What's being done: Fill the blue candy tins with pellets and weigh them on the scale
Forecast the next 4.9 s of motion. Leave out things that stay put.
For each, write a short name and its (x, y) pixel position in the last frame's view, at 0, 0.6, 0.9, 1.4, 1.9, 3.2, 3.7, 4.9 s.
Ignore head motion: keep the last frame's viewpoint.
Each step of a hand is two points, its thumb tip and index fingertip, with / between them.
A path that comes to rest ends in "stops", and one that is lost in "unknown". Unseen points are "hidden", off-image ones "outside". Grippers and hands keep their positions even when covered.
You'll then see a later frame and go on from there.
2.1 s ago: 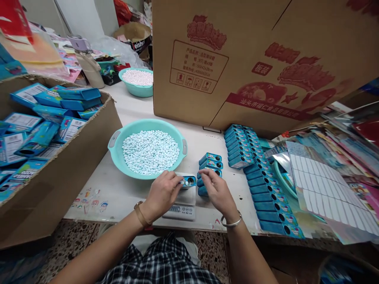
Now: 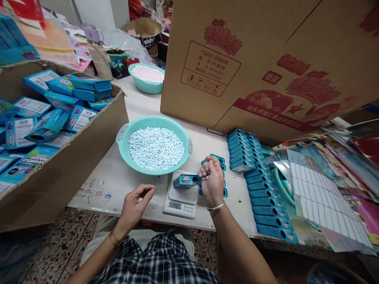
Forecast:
left hand: (154, 191)/(155, 190) (155, 192)/(156, 191) (162, 193)/(162, 187) (188, 181)/(189, 178) (194, 175)/(190, 178) (151, 194)/(150, 190) (168, 190)/(169, 187) (189, 186)/(191, 170)
right hand: (210, 159)/(209, 159) (236, 167)/(237, 168) (241, 179)/(241, 179) (231, 184)/(234, 180) (215, 174)/(212, 167) (185, 147)/(187, 151) (199, 176)/(197, 180) (211, 179)/(205, 179)

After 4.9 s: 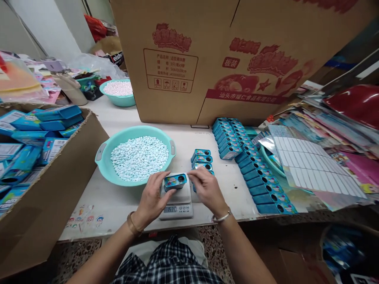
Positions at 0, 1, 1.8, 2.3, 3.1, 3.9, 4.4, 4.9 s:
blue candy tin: (175, 182) (174, 183) (212, 193) (210, 194) (202, 179) (240, 151) (244, 159) hidden
row of blue candy tins: (203, 163) (203, 163) (203, 163) (204, 170) (224, 176) (244, 176) (243, 180) (243, 180)
left hand: (173, 189)/(171, 172) (167, 188)/(165, 172) (207, 196)/(210, 180) (228, 222)/(200, 199) (211, 181)/(198, 171) unknown
right hand: (190, 176)/(186, 177) (173, 150)/(170, 144) (240, 184)/(234, 179) (208, 152)/(203, 152) (241, 178)/(240, 174) (237, 187)/(258, 196) (238, 196)/(258, 191) (87, 177)/(81, 170)

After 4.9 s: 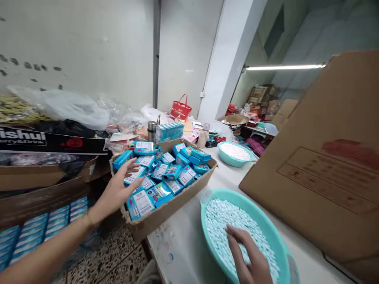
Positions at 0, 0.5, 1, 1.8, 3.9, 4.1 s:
blue candy tin: hidden (161, 172) (169, 157) outside (198, 228) (203, 228)
blue candy tin: hidden (175, 172) (227, 193) outside (216, 223) (219, 221)
left hand: (146, 181)/(140, 162) (174, 166)/(175, 162) (161, 164)/(173, 157) outside (201, 224)/(202, 213) (210, 219)/(205, 208)
right hand: (217, 225)/(214, 213) (181, 175)/(175, 168) (220, 194)/(220, 188) outside (216, 214)/(216, 212) (230, 223)/(230, 224)

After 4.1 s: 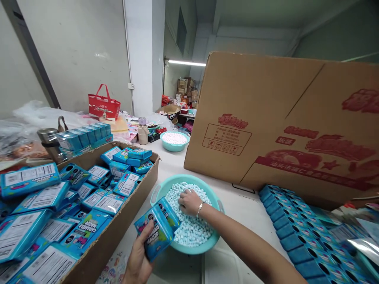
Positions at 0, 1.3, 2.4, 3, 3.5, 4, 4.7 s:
blue candy tin: (154, 233) (184, 198) (183, 201) (184, 207) (187, 192) stops
blue candy tin: (168, 215) (186, 191) (186, 192) (185, 201) (189, 185) (188, 187) (185, 185)
left hand: (158, 220)/(154, 210) (188, 208)/(183, 188) (187, 210)/(183, 192) (182, 217)/(184, 201) (191, 201)/(184, 183) (189, 204)/(184, 187) (189, 200)/(184, 184)
right hand: (181, 206)/(181, 206) (192, 180)/(191, 182) (190, 182)/(187, 182) (196, 188)/(193, 191) (193, 175)/(192, 176) (188, 178)/(190, 180) (191, 178)/(189, 179)

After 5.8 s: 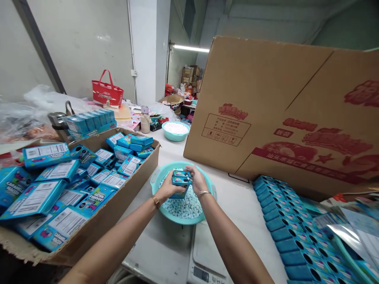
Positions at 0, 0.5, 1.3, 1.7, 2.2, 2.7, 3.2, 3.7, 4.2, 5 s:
blue candy tin: (180, 184) (183, 203) (210, 247) (158, 240) (153, 233) stops
blue candy tin: (182, 175) (187, 189) (215, 234) (215, 235) (215, 235) (215, 235) (222, 235) stops
handful of candy pellets: hidden hidden hidden hidden (177, 192) (199, 185) (239, 218) (239, 221) (281, 244) (262, 236)
left hand: (186, 187)/(182, 173) (190, 214)/(185, 180) (219, 259)/(217, 241) (165, 245)/(162, 231) (157, 240)/(147, 216) (201, 258)/(199, 231) (230, 243)/(229, 228) (227, 239)/(230, 228) (198, 228)/(194, 209) (203, 241)/(206, 227)
right hand: (192, 162)/(186, 166) (223, 174)/(218, 174) (259, 231)/(254, 230) (212, 191)/(208, 187) (172, 196)/(176, 192) (197, 174)/(195, 176) (243, 203)/(240, 204) (245, 210)/(238, 211) (281, 228)/(284, 232) (262, 221)/(261, 225)

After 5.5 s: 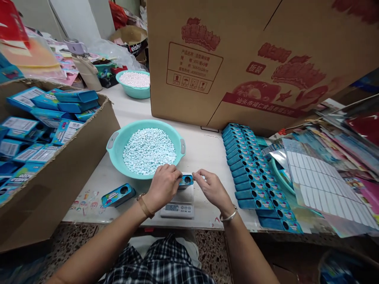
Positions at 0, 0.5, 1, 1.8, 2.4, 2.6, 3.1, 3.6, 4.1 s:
blue candy tin: (184, 181) (187, 181) (187, 182) (185, 181) (182, 182) (182, 182) (187, 180) (206, 133) (200, 137)
handful of candy pellets: (223, 181) (230, 188) (236, 195) (235, 190) (234, 186) (229, 190) (225, 190) (223, 186) (223, 182)
left hand: (181, 178)/(182, 179) (189, 174)/(190, 177) (131, 170)/(121, 139) (181, 189)/(183, 169) (176, 181)/(173, 160) (177, 184)/(176, 163) (183, 187)/(188, 175) (204, 137)/(205, 134) (160, 157)/(148, 131)
right hand: (193, 174)/(194, 182) (198, 170)/(201, 177) (238, 182)/(239, 188) (200, 173)/(196, 178) (236, 176)/(235, 178) (228, 180)/(230, 183) (227, 179)/(225, 184) (225, 176)/(223, 180) (222, 174)/(224, 177)

